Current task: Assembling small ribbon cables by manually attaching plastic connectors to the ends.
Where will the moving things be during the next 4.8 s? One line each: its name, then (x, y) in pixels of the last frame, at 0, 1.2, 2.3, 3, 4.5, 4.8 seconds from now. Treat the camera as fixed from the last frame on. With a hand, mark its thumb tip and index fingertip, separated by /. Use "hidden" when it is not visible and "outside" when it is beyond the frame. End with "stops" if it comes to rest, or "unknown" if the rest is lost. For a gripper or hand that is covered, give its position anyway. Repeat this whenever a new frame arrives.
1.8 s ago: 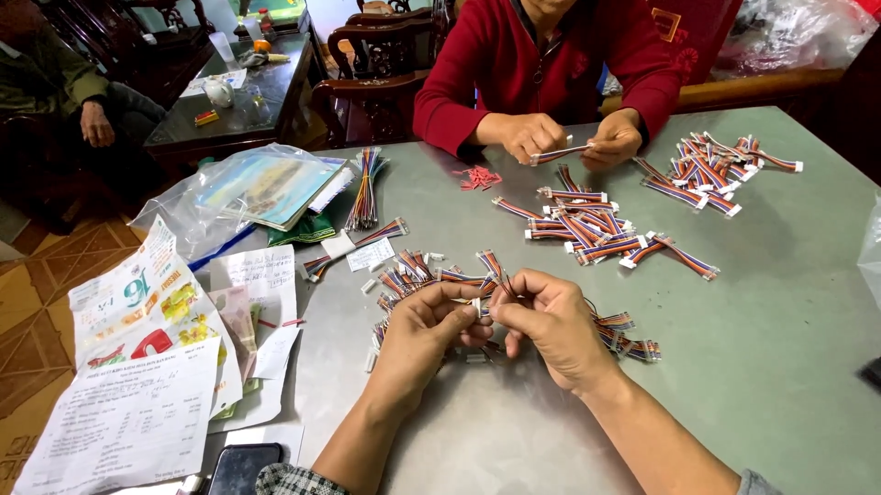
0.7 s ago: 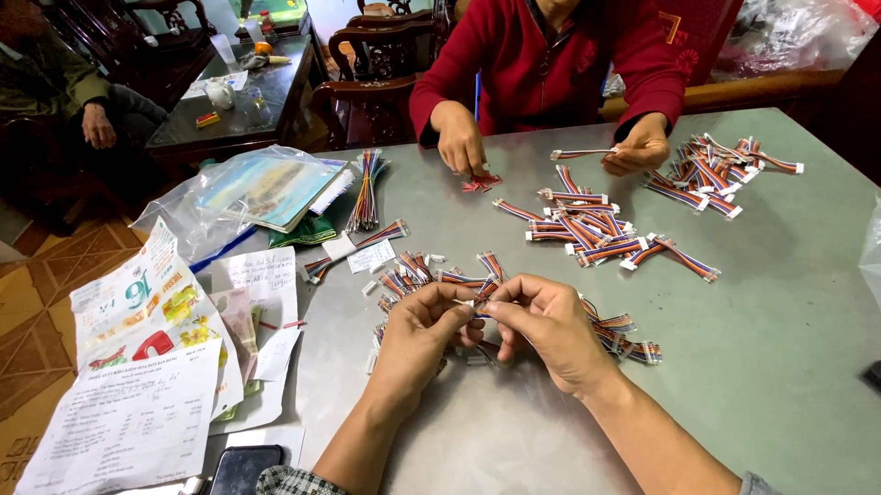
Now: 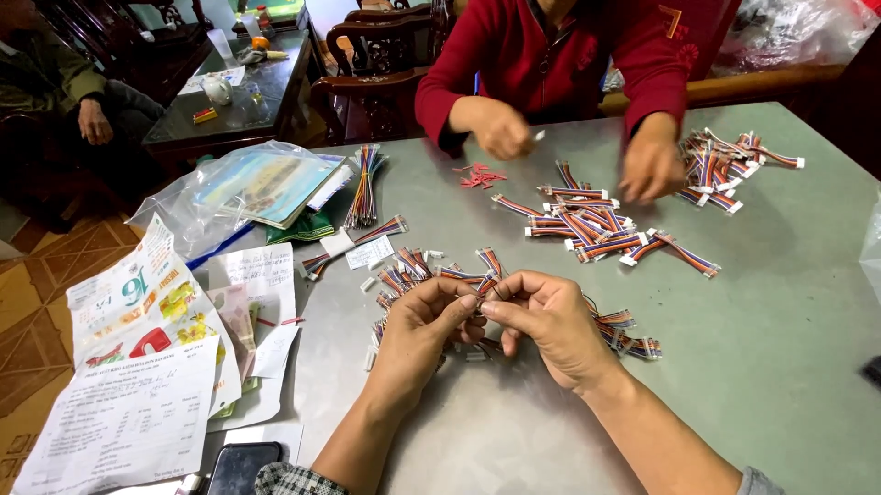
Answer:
right hand: (483, 306)/(487, 307) (486, 306)/(487, 302) (489, 303)/(489, 300) (486, 307)/(487, 303) (491, 324)/(497, 324) (490, 325)/(493, 325)

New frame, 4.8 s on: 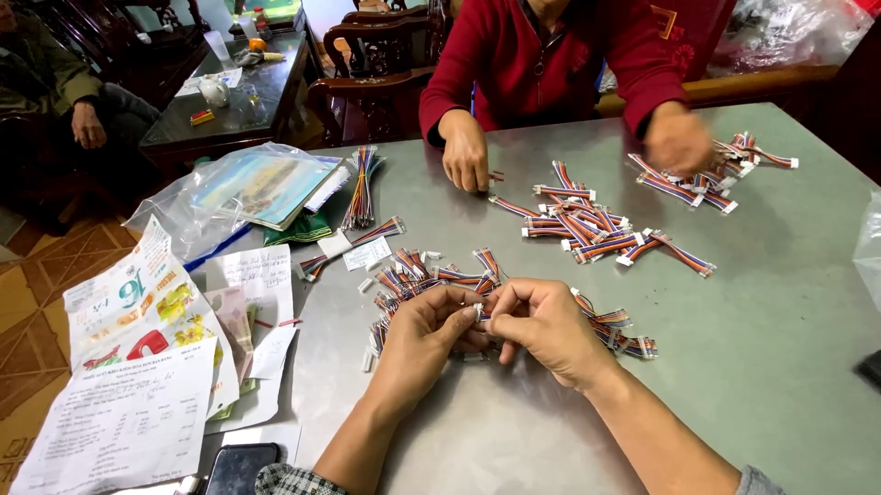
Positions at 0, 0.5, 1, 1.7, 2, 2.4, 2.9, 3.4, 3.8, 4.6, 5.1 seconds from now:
multicolored ribbon cable with white connector: (486, 311) (485, 312) (485, 314) (552, 311) hidden hidden hidden hidden hidden hidden hidden
multicolored ribbon cable: hidden hidden hidden hidden (454, 274) (472, 281) (459, 261) (441, 275) (482, 275) (501, 301) (497, 283)
left hand: (476, 311)/(485, 301) (474, 312)/(483, 300) (474, 308)/(485, 308) (431, 284)/(407, 331) (460, 304)/(451, 295) (450, 308)/(448, 304) (434, 284)/(439, 284) (458, 290)/(456, 311) (486, 312)/(481, 334) (518, 351)/(489, 315) (471, 320)/(472, 332)
right hand: (487, 326)/(491, 326) (489, 325)/(492, 325) (485, 315)/(497, 316) (537, 303)/(547, 312) (510, 284)/(495, 253) (492, 282)/(486, 280) (492, 276)/(476, 271) (474, 305)/(458, 275) (474, 304)/(483, 314) (507, 273)/(531, 304) (482, 295)/(482, 301)

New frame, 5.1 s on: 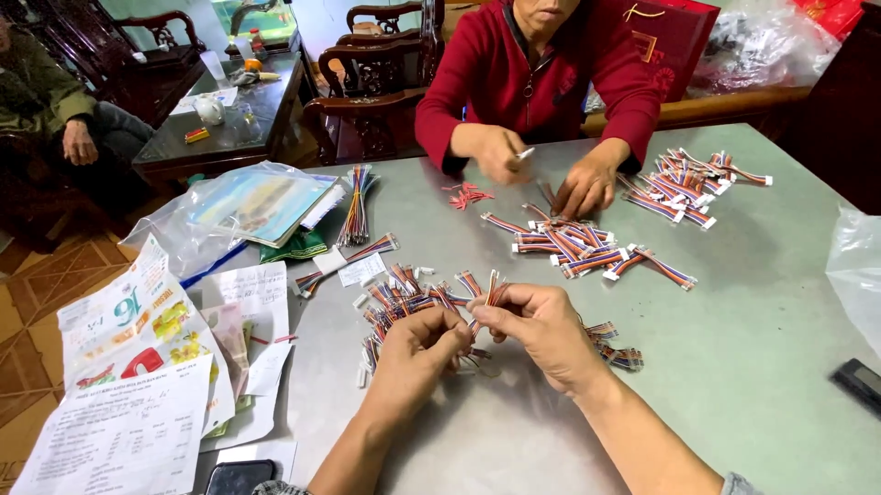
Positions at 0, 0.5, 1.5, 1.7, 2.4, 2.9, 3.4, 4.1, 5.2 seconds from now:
left hand: (464, 334)/(465, 347) (479, 330)/(472, 350) (469, 321)/(469, 329) (444, 349)/(447, 337) (472, 366)/(471, 357) (467, 323)/(464, 320) (461, 320)/(465, 303) (452, 313)/(459, 304) (449, 311)/(456, 304)
right hand: (474, 310)/(474, 315) (476, 304)/(485, 318) (482, 292)/(484, 295) (496, 287)/(498, 287) (483, 310)/(484, 304) (480, 312)/(489, 313) (475, 313)/(482, 321) (471, 318)/(466, 316) (469, 319)/(465, 323)

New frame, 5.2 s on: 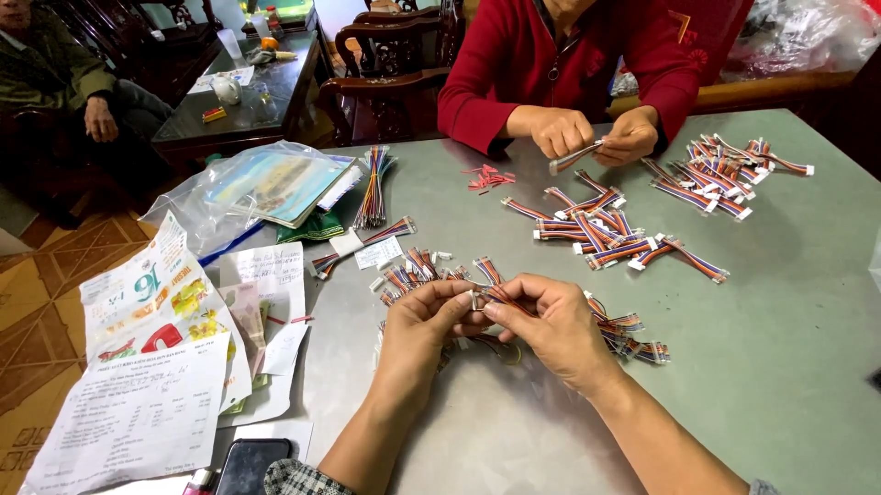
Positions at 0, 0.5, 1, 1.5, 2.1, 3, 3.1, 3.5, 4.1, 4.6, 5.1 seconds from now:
left hand: (467, 296)/(474, 289) (470, 297)/(478, 293) (473, 304)/(474, 287) (478, 298)/(479, 295) (478, 308)/(483, 295) (477, 305)/(484, 302) (478, 304)/(481, 306) (475, 304)/(482, 290) (479, 299)/(483, 303) (481, 313)/(490, 291) (483, 313)/(492, 293)
right hand: (488, 305)/(483, 309) (487, 309)/(485, 310) (486, 318)/(488, 313) (489, 302)/(487, 308) (496, 306)/(501, 308) (491, 315)/(500, 317) (488, 315)/(499, 317) (483, 321)/(490, 311) (486, 316)/(492, 307) (497, 309)/(503, 308) (495, 310)/(500, 308)

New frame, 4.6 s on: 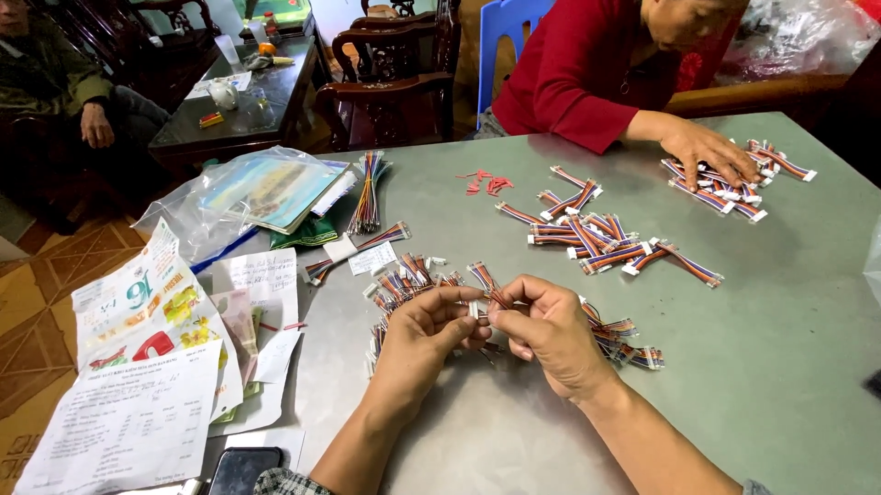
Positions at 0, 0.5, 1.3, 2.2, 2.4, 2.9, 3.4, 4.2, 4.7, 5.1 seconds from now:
left hand: (474, 318)/(483, 296) (475, 318)/(485, 298) (475, 306)/(477, 313) (476, 318)/(480, 297) (475, 320)/(480, 300) (476, 306)/(478, 314) (479, 321)/(486, 302) (478, 314)/(484, 312) (476, 318)/(490, 305) (475, 318)/(490, 299)

